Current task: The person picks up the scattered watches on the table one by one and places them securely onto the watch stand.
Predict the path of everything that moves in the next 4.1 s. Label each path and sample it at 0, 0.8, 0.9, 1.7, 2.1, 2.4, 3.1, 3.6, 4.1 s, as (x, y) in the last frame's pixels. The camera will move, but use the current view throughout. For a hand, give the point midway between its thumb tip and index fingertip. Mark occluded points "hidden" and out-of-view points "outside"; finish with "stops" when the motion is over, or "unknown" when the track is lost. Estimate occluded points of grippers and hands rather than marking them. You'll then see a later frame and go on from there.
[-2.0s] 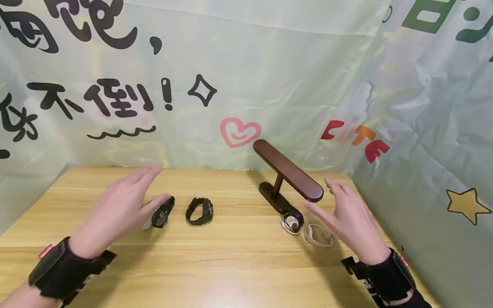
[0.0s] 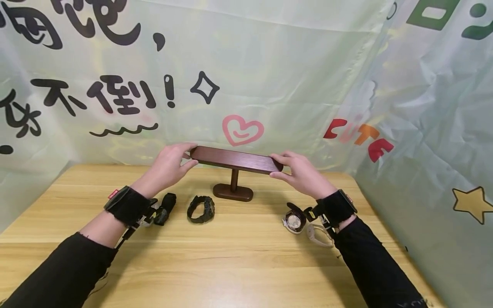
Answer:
left hand: (201, 153) (193, 157) (192, 158) (185, 166) (200, 190) (209, 200) (212, 206) (211, 208) (212, 210)
right hand: (274, 165) (268, 161) (267, 162) (272, 162) (272, 169) (266, 180) (247, 214) (243, 223) (243, 224)

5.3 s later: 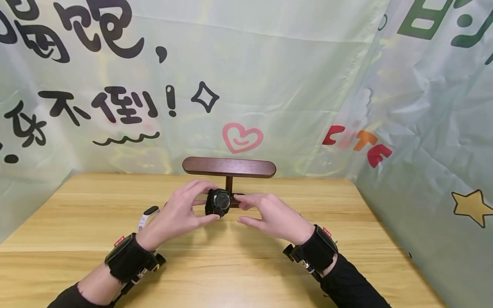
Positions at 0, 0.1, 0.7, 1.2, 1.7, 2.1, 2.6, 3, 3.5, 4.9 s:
chunky black digital sports watch: (219, 202) (220, 203) (228, 204) (230, 208) (231, 209) (231, 209) (231, 209) (232, 208) (238, 202) (286, 168)
left hand: (222, 205) (223, 205) (227, 209) (230, 212) (231, 213) (232, 214) (232, 213) (231, 212) (212, 183) (193, 169)
right hand: (239, 210) (239, 208) (236, 207) (235, 210) (235, 210) (236, 210) (236, 210) (237, 210) (242, 204) (289, 170)

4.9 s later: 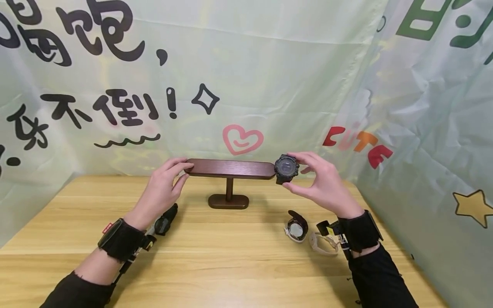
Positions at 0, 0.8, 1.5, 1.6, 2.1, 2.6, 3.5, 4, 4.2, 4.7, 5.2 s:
chunky black digital sports watch: (287, 169) (287, 170) (279, 169) (277, 169) (270, 170) (265, 171) (258, 171) (252, 171) (249, 171) (243, 171) (239, 170)
right hand: (289, 171) (291, 173) (283, 170) (281, 170) (275, 172) (269, 173) (261, 172) (255, 172) (252, 172) (247, 173) (241, 172)

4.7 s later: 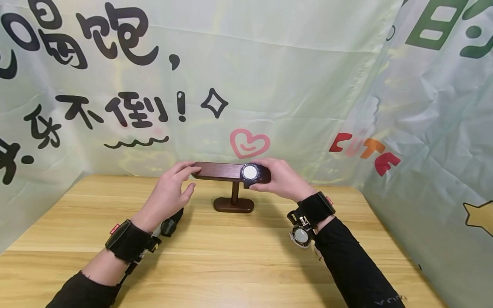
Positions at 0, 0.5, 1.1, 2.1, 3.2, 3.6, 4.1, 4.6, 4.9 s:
white-faced watch with brown strap: (301, 234) (301, 234) (301, 234) (301, 234) (303, 232) (296, 227) (284, 228) (276, 225) (273, 220)
left hand: (200, 176) (200, 176) (200, 176) (203, 175) (210, 178) (211, 181) (214, 183) (218, 187) (218, 189)
right hand: (253, 176) (248, 176) (253, 173) (298, 217) (314, 217) (303, 219) (288, 220) (280, 216) (278, 213)

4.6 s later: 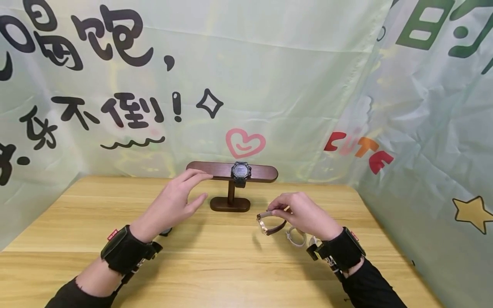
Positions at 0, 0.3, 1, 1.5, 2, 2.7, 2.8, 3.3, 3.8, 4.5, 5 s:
white-faced watch with brown strap: (270, 222) (268, 218) (261, 208) (257, 202) (253, 196) (238, 190) (237, 188) (225, 185) (217, 186) (218, 189) (219, 191)
left hand: (213, 186) (214, 188) (220, 189) (225, 192) (229, 196) (228, 195) (228, 195) stops
right hand: (275, 215) (273, 211) (269, 200) (269, 194) (265, 189) (251, 183) (249, 181) (237, 178) (229, 179) stops

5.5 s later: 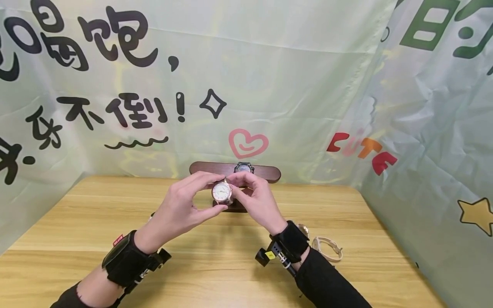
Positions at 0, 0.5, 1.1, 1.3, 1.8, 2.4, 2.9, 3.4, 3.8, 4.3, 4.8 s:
white-faced watch with brown strap: (222, 192) (220, 192) (212, 189) (210, 187) (201, 183) (190, 181) (180, 176) (184, 170) (189, 170) (192, 169) (194, 168)
left hand: (229, 194) (227, 194) (219, 191) (216, 189) (206, 184) (195, 182) (184, 178) (189, 172) (194, 171) (197, 170) (199, 170)
right hand: (231, 185) (233, 184) (265, 174) (272, 173) stops

